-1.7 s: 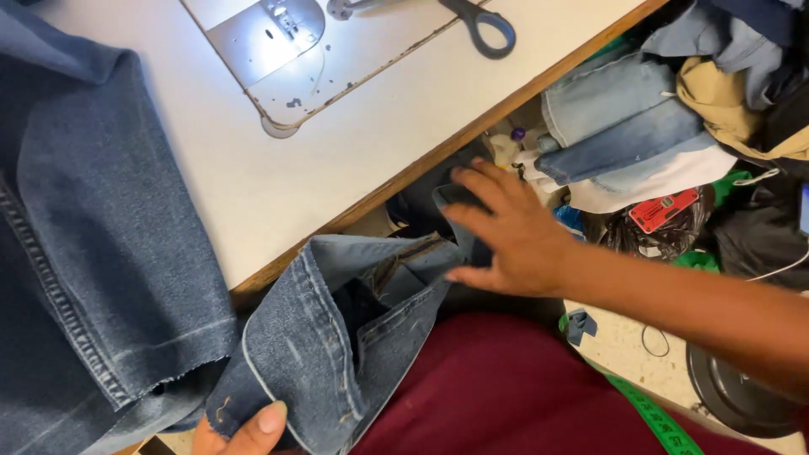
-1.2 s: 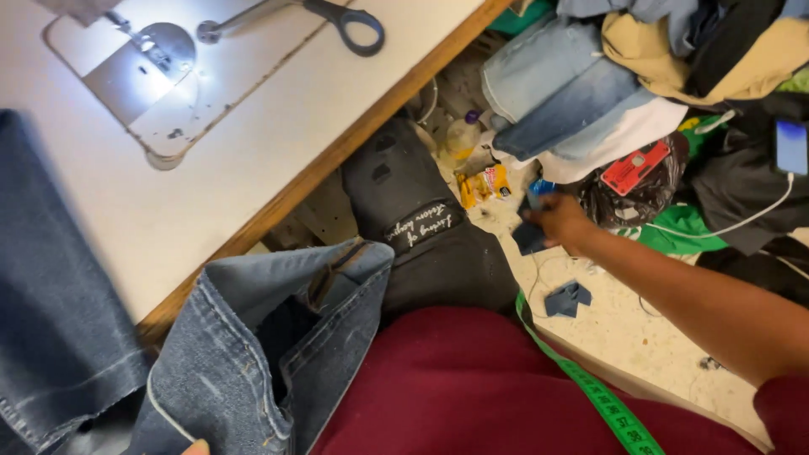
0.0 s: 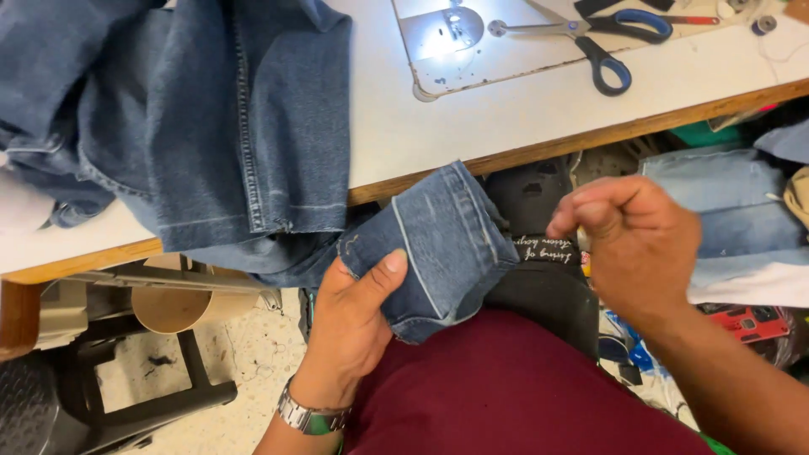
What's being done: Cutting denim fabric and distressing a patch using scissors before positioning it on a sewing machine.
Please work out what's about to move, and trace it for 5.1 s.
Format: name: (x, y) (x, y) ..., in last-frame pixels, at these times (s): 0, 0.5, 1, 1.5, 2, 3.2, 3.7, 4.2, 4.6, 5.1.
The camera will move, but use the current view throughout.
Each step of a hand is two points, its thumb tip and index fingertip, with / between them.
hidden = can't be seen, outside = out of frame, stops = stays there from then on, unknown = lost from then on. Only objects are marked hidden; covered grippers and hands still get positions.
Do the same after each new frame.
cut-off denim leg cuff: (430, 250) (433, 267) (438, 283) (416, 309) (424, 289) (364, 265) (379, 295) (347, 298) (363, 292) (351, 301)
thin metal blade with red handle: (676, 19) (676, 19) (676, 19) (676, 19) (676, 19) (650, 19) hidden hidden hidden (459, 198)
left hand: (402, 257)/(406, 228) (351, 270)/(365, 228) (370, 302)/(327, 303) (395, 268)/(403, 226) (409, 271)/(388, 194) (337, 277)/(364, 243) (362, 347)/(382, 323) (361, 310)/(362, 286) (384, 325)/(385, 297) (372, 341)/(371, 307)
right hand: (574, 203)/(565, 219) (501, 280)/(503, 280) (493, 267)/(479, 216) (432, 268)/(403, 218) (450, 249)/(429, 223) (647, 27)/(628, 22) (702, 50)/(678, 45) (628, 175)/(614, 170) (448, 287)/(455, 281) (457, 228)/(451, 227)

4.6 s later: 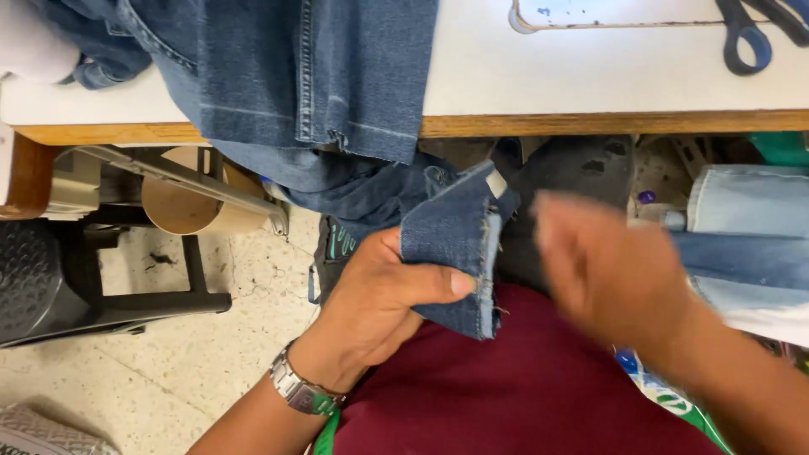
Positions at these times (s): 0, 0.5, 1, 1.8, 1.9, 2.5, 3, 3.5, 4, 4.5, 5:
cut-off denim leg cuff: (453, 246) (439, 253) (439, 267) (427, 304) (430, 275) (466, 245) (448, 290) (439, 297) (455, 250) (460, 241) (440, 263)
thin metal blade with red handle: hidden (572, 164) (554, 173) (531, 185) (537, 194) (595, 166) (591, 175) (587, 185) (583, 195) (587, 208) (544, 312)
left hand: (473, 289)/(476, 257) (458, 304)/(458, 265) (442, 342)/(450, 297) (435, 405)/(453, 324) (450, 365)/(449, 327) (502, 271)/(484, 255) (465, 352)/(459, 310) (450, 398)/(471, 312) (488, 306)/(475, 297) (510, 343)/(518, 170) (478, 292)/(475, 274)
right hand: (529, 260)/(530, 255) (571, 197)/(561, 195) (517, 241)/(523, 251) (529, 205)/(532, 203) (533, 212)/(536, 215) (586, 193)/(597, 165) (569, 217)/(566, 240) (551, 200)/(560, 195) (523, 221)/(533, 220) (516, 253)/(535, 230) (516, 319)/(517, 282)

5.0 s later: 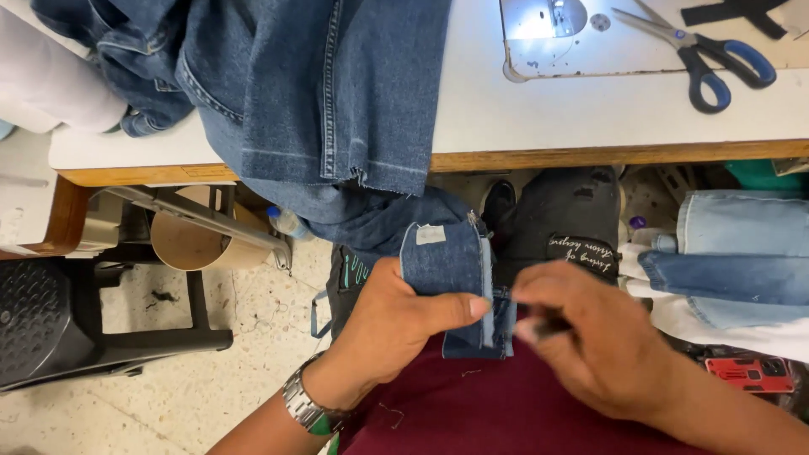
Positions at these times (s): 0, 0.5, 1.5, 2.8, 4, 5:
cut-off denim leg cuff: (453, 281) (456, 303) (446, 322) (482, 272) (467, 323) (468, 324)
thin metal blade with red handle: (546, 326) hidden hidden (545, 367) hidden (678, 237)
left hand: (487, 305)/(483, 290) (486, 361)/(479, 333) (463, 434)/(456, 408) (515, 307)/(499, 291) (491, 425)/(480, 382) (474, 431)/(473, 375)
right hand: (522, 331)/(520, 297) (538, 264)/(548, 272) (519, 284)/(535, 298) (506, 346)/(512, 343) (538, 292)/(547, 299) (619, 250)/(596, 239)

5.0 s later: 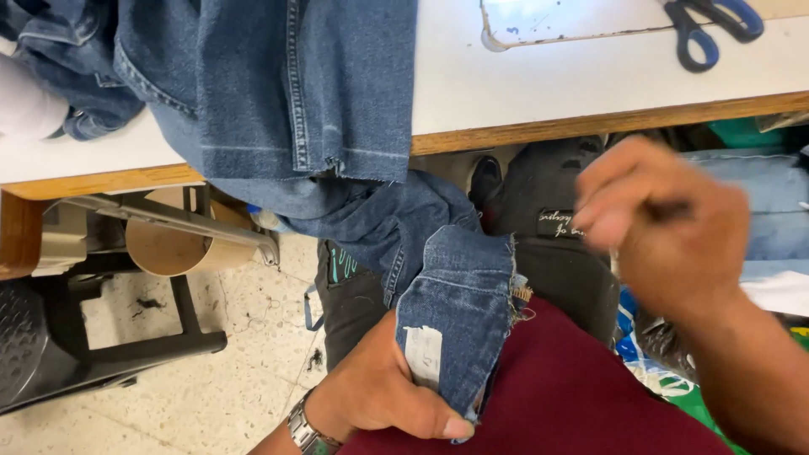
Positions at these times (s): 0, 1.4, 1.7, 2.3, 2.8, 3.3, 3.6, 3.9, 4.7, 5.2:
cut-off denim leg cuff: (458, 316) (486, 181) (463, 234) (459, 289) (460, 309) (454, 309) (446, 317) (446, 329) (484, 263) (494, 235)
thin metal blade with red handle: (670, 210) (553, 315) (569, 271) hidden hidden (480, 300) (501, 296) (521, 291) (601, 273) (555, 327)
left hand: (471, 427)/(466, 368) (588, 263)/(568, 257) (515, 295)/(498, 288) (489, 403)/(477, 362) (481, 425)/(481, 380) (477, 433)/(483, 384) (472, 426)/(473, 380) (479, 431)/(483, 380) (504, 349)/(490, 326) (539, 280)/(551, 239)
right hand: (609, 228)/(585, 217) (537, 281)/(551, 299) (594, 290)/(559, 260) (549, 221)/(574, 250) (537, 264)/(547, 294) (532, 287)/(546, 311) (534, 202)/(573, 243) (563, 210)/(589, 242) (560, 282)/(528, 280) (522, 323)/(514, 297)

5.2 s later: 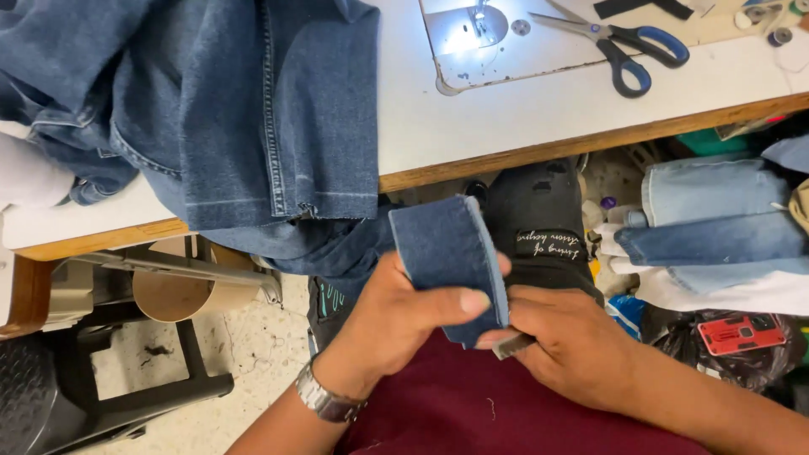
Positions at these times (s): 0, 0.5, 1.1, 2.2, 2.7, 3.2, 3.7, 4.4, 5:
cut-off denim leg cuff: (450, 263) (451, 290) (439, 325) (451, 314) (457, 262) (456, 274) (454, 308) (444, 323) (454, 300)
thin metal blade with red handle: (516, 344) (491, 311) hidden hidden hidden (529, 264) hidden hidden hidden
left hand: (482, 302)/(497, 263) (493, 352)/(486, 329) (448, 417)/(443, 413) (476, 424)/(479, 356) (473, 310)/(478, 292) (488, 313)/(474, 305) (477, 373)/(479, 335) (461, 416)/(469, 375) (469, 337)/(446, 341)
right hand: (486, 343)/(477, 319) (524, 309)/(508, 285) (516, 248)/(528, 278) (576, 277)/(535, 308) (478, 302)/(494, 304) (556, 300)/(531, 270) (536, 244)/(546, 262) (501, 263)/(530, 286) (499, 321)/(520, 315)

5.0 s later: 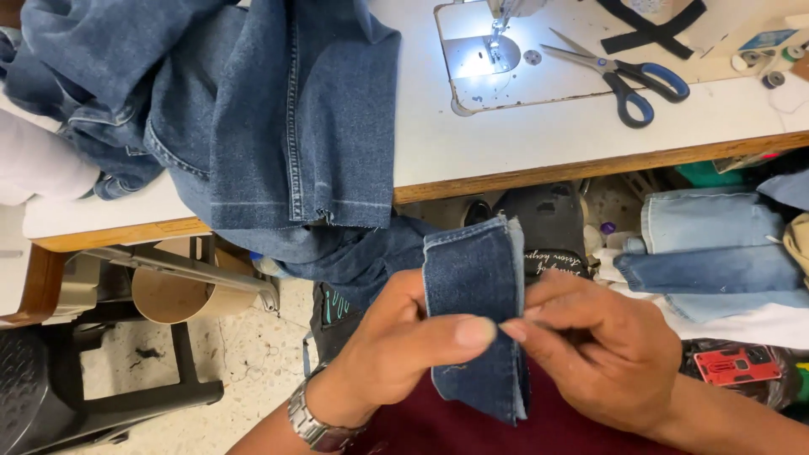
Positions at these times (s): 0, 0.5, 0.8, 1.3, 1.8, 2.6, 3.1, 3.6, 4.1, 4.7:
cut-off denim leg cuff: (477, 303) (469, 329) (474, 342) (469, 347) (469, 349) (485, 265) (524, 262) (510, 259) (477, 270) (475, 304)
thin metal blade with red handle: hidden (507, 314) (621, 298) (701, 272) (585, 293) (632, 241) (710, 228) (587, 174) (524, 283) hidden
left hand: (497, 335)/(470, 341) (496, 345)/(480, 345) (491, 363)/(469, 363) (481, 373)/(455, 381) (480, 385)/(451, 383) (396, 369)/(405, 354) (400, 370)/(439, 336) (538, 292)/(536, 275) (514, 310)/(510, 290) (486, 380)/(509, 350)
right hand: (516, 327)/(536, 323) (534, 314)/(530, 296) (575, 293)/(567, 265) (621, 266)/(601, 291) (537, 295)/(528, 316) (582, 199)/(599, 194) (630, 173)/(662, 170) (568, 213)/(551, 149) (555, 286)/(544, 267) (547, 284)/(546, 283)

